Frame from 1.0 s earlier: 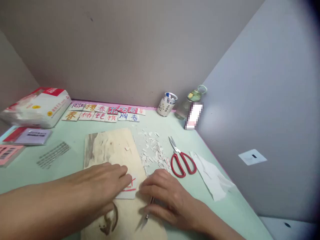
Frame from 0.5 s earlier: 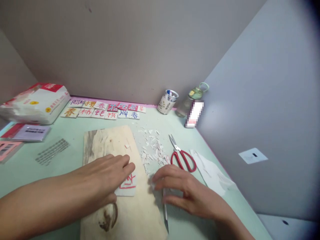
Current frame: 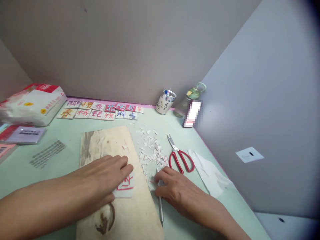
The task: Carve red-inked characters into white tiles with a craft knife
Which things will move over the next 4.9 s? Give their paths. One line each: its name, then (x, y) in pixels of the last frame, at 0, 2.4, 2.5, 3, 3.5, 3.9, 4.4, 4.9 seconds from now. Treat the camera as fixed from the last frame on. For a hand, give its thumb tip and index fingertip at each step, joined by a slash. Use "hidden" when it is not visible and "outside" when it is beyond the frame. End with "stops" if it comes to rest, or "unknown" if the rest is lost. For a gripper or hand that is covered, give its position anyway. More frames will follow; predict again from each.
silver craft knife: (160, 199) (146, 186) (146, 186) (145, 190) (146, 191) (147, 186) hidden hidden
left hand: (108, 193)/(125, 180) (104, 185)/(125, 170) (104, 182)/(124, 170) (103, 184)/(124, 170) (103, 187)/(126, 168) (102, 189)/(125, 174) stops
right hand: (161, 191)/(163, 204) (150, 192)/(133, 186) (150, 191)/(133, 187) (147, 190)/(133, 189) (147, 191)/(134, 193) (148, 190)/(134, 189) unknown

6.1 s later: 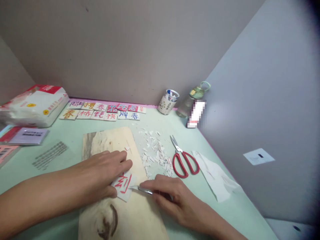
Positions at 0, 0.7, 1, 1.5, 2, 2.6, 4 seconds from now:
silver craft knife: (149, 192) (139, 194) (136, 190) stops
white tile with red character: (122, 185) (123, 184) (124, 184) (124, 183) (124, 183) (124, 184) (126, 179)
right hand: (154, 195)/(136, 192) (147, 193)/(138, 195) (145, 185)/(139, 188) (147, 181)/(141, 187) (147, 181)/(142, 188) (145, 190)/(149, 196) (147, 190)/(140, 193)

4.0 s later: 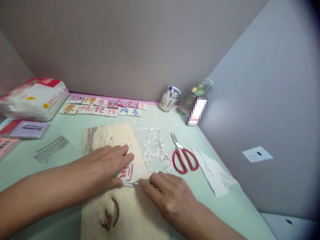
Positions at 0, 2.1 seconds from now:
right hand: (148, 184)/(142, 186) (148, 192)/(138, 190)

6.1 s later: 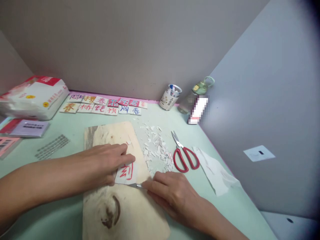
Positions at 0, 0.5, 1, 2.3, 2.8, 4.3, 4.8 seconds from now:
silver craft knife: (140, 186) (136, 187) (137, 185) (137, 183) (140, 181) (139, 175) (141, 177)
left hand: (108, 176)/(128, 163) (118, 169)/(132, 166) (117, 177)/(125, 166) (120, 176)/(125, 164) (120, 178)/(122, 168) (121, 176)/(121, 168) (118, 177)/(122, 167)
right hand: (149, 190)/(143, 190) (147, 195)/(137, 189) (148, 195)/(139, 187) (152, 196)/(139, 184) (155, 193)/(142, 180) (153, 183)/(144, 176) (155, 181)/(145, 177)

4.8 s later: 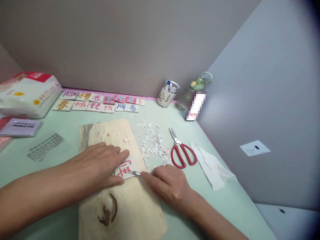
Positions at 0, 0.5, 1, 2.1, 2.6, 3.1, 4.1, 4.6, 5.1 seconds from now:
silver craft knife: (138, 174) (145, 176) (142, 175) (150, 178) (150, 175) (141, 172) (141, 171) (150, 162) (142, 167)
right hand: (152, 178)/(142, 174) (148, 177)/(138, 179) (150, 177)/(142, 176) (150, 177)/(141, 175) (151, 175)/(143, 173) (151, 179)/(141, 176) (152, 180)/(140, 172) (155, 166)/(145, 162) (153, 175)/(141, 170)

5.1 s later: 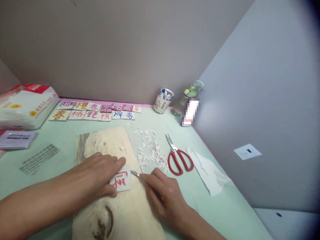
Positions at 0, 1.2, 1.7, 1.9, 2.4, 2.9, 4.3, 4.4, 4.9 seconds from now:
silver craft knife: (138, 176) (144, 169) (134, 175) (133, 173) (135, 174) (133, 173) (145, 165) (145, 165) (150, 171)
left hand: (109, 187)/(119, 175) (110, 187)/(117, 177) (110, 187)/(118, 177) (111, 185)/(119, 174) (110, 187)/(116, 177) (110, 188)/(118, 175) (109, 185)/(117, 175) (110, 186)/(118, 175) (122, 190)/(119, 176)
right hand: (150, 184)/(138, 179) (150, 173)/(139, 171) (147, 184)/(135, 179) (146, 185)/(136, 182) (148, 185)/(137, 178) (149, 183)/(136, 177) (150, 168)/(141, 164) (149, 168)/(142, 163) (152, 174)/(144, 170)

